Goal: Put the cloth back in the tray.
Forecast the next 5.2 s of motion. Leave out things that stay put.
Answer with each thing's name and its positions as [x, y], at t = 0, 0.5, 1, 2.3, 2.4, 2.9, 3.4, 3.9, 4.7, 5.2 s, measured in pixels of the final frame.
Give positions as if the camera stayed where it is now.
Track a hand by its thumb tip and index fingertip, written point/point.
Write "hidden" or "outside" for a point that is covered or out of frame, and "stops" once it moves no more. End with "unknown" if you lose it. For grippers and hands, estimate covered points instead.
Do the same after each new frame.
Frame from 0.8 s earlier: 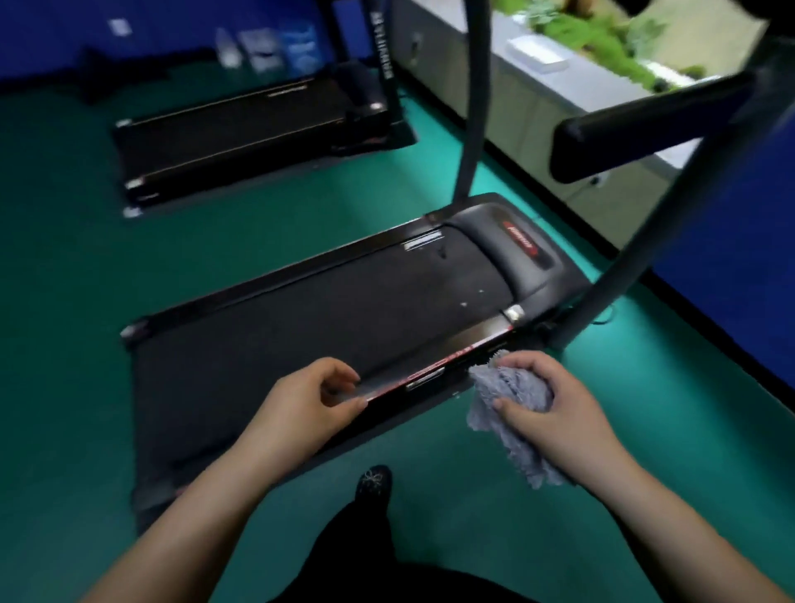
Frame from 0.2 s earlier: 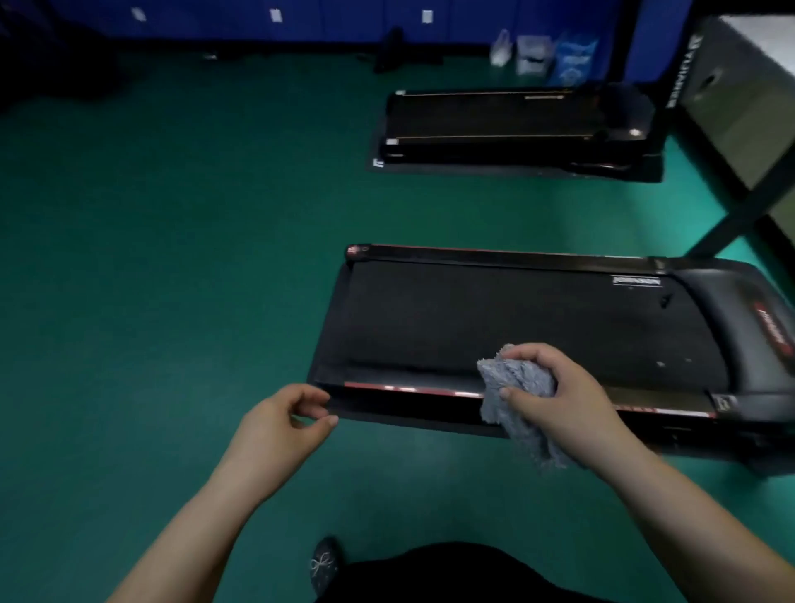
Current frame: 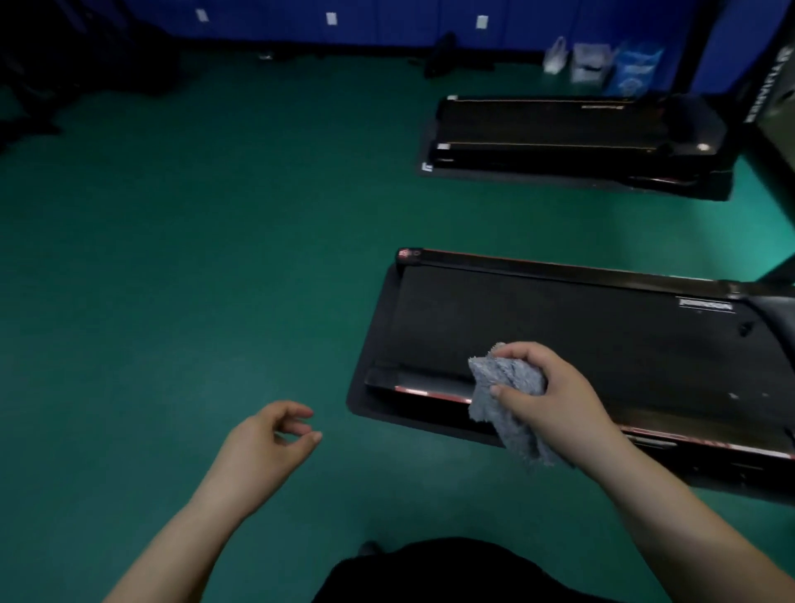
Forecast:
crumpled grey cloth: [508, 402] [359, 293] [314, 160] [404, 32] [415, 28] [476, 18] [565, 26] [669, 18] outside outside
left hand: [321, 436]/[315, 418] [226, 331]/[222, 317] [208, 180]/[205, 168] [353, 34]/[356, 27] [364, 31]/[368, 26] [449, 11]/[455, 6] [546, 20]/[553, 16] [641, 10]/[649, 8] [781, 17]/[794, 9] outside
right hand: [491, 387]/[492, 357] [351, 287]/[345, 264] [307, 156]/[305, 138] [404, 29]/[410, 20] [416, 26]/[422, 17] [478, 17]/[488, 9] [568, 25]/[581, 19] [670, 18]/[686, 10] outside outside

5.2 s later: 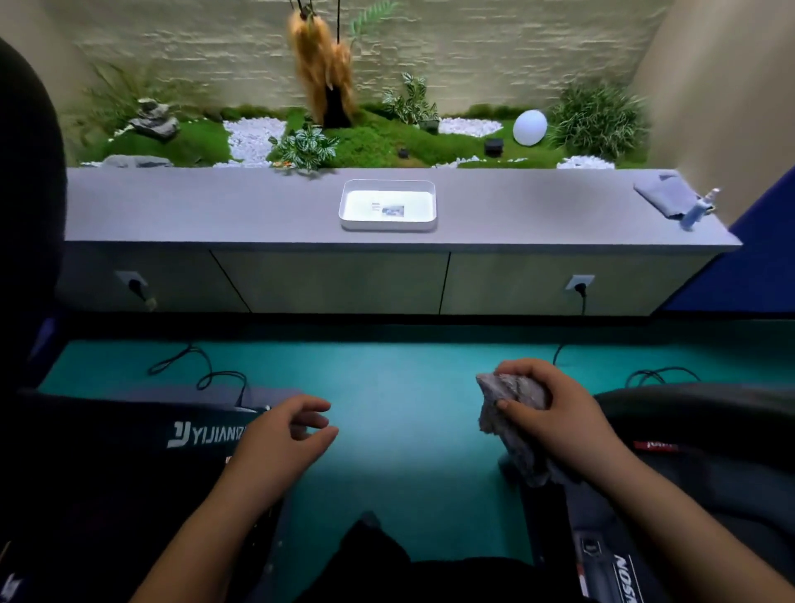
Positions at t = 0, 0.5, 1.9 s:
crumpled grey cloth: [514, 418] [440, 231] [388, 129]
left hand: [334, 433]/[333, 413] [332, 237]/[332, 224] [349, 150]/[346, 148]
right hand: [501, 408]/[498, 377] [432, 229]/[431, 208] [383, 130]/[382, 122]

